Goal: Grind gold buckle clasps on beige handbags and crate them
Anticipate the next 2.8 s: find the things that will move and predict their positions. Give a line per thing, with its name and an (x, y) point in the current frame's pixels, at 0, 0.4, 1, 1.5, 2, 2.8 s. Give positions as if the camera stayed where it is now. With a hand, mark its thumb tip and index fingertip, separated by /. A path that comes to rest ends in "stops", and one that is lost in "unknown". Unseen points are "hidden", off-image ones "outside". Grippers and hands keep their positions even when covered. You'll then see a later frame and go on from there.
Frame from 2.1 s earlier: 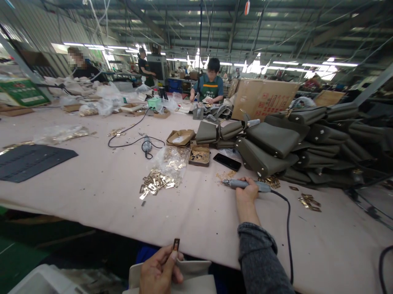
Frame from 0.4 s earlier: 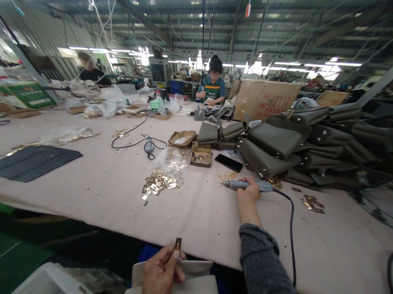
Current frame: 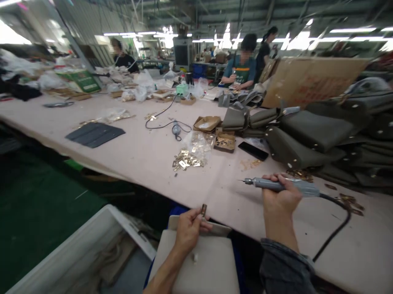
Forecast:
gray corded electric screwdriver: (281, 186) (252, 223) (228, 229) (208, 229) (202, 224) (270, 215)
beige handbag: (195, 260) (194, 273) (191, 275) (185, 281) (186, 278) outside
left hand: (205, 214)/(207, 210) (202, 219)/(206, 215) (201, 222)/(207, 220) (199, 221)/(203, 229) (200, 224)/(203, 229) (199, 258)/(201, 256)
right hand: (278, 180)/(283, 179) (241, 213)/(247, 209) (213, 217)/(219, 214) (189, 226)/(190, 224) (182, 233)/(187, 228) (266, 226)/(271, 223)

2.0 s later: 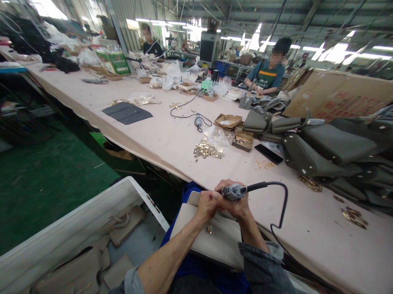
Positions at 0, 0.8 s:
gray corded electric screwdriver: (233, 192) (283, 204)
beige handbag: (208, 234) (209, 243)
left hand: (222, 199)/(224, 203) (220, 221)/(223, 219)
right hand: (215, 196)/(219, 194) (279, 211)/(282, 211)

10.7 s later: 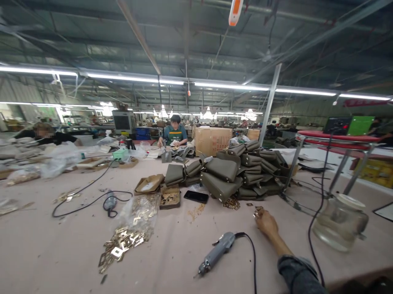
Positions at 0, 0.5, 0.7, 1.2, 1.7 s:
gold clasp plate: (257, 214) (239, 250) (228, 274) outside outside
right hand: (258, 218)/(256, 215) (238, 274)/(233, 259) unknown

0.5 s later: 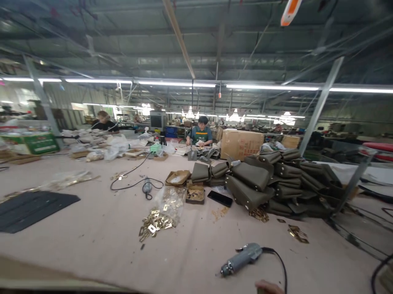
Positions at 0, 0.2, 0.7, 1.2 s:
gold clasp plate: (267, 262) (253, 281) outside outside

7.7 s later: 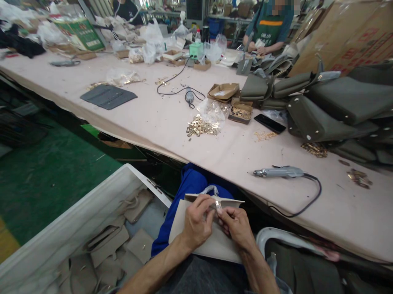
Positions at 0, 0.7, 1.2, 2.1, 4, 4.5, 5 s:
beige handbag: (209, 233) (211, 234) (211, 235) (209, 234) (184, 205) (198, 216) (205, 231)
gold clasp plate: (218, 204) (221, 200) (221, 200) (223, 196) hidden (209, 145) (209, 145)
gold clasp plate: hidden hidden hidden hidden (199, 130) (216, 147) (226, 159)
left hand: (212, 209)/(218, 204) (220, 205)/(223, 204) (220, 205)/(222, 203) (225, 202)/(228, 201) (217, 195)/(216, 195) (218, 194)/(218, 198) (219, 193)/(222, 198)
right hand: (218, 209)/(219, 221) (224, 199)/(220, 197) (223, 198)/(220, 197) (225, 191)/(224, 193) (201, 131)/(201, 127) (218, 144)/(218, 145) (225, 162)/(225, 154)

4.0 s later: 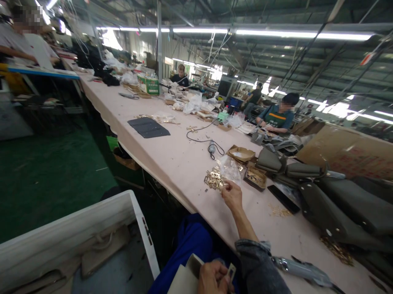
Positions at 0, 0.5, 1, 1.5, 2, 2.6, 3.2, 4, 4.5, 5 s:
beige handbag: (187, 279) outside outside outside outside outside outside outside outside outside
gold clasp plate: (221, 185) (235, 209) (248, 230) (239, 275) (237, 274) (240, 278) stops
left hand: (232, 278)/(229, 278) (235, 279)/(234, 285) (238, 277)/(239, 287) (240, 278)/(246, 285) (238, 280)/(244, 287) (241, 283)/(246, 291) (240, 282)/(243, 290) (241, 283)/outside (243, 280)/(240, 293) (245, 279)/(241, 293)
right hand: (223, 187)/(222, 182) (238, 208)/(237, 207) (248, 234)/(247, 223) (245, 270)/(240, 264) (241, 268)/(237, 263) (246, 282)/(239, 266) (243, 280)/(236, 263) (243, 273)/(238, 269) (286, 263)/(287, 263) (310, 259)/(313, 267)

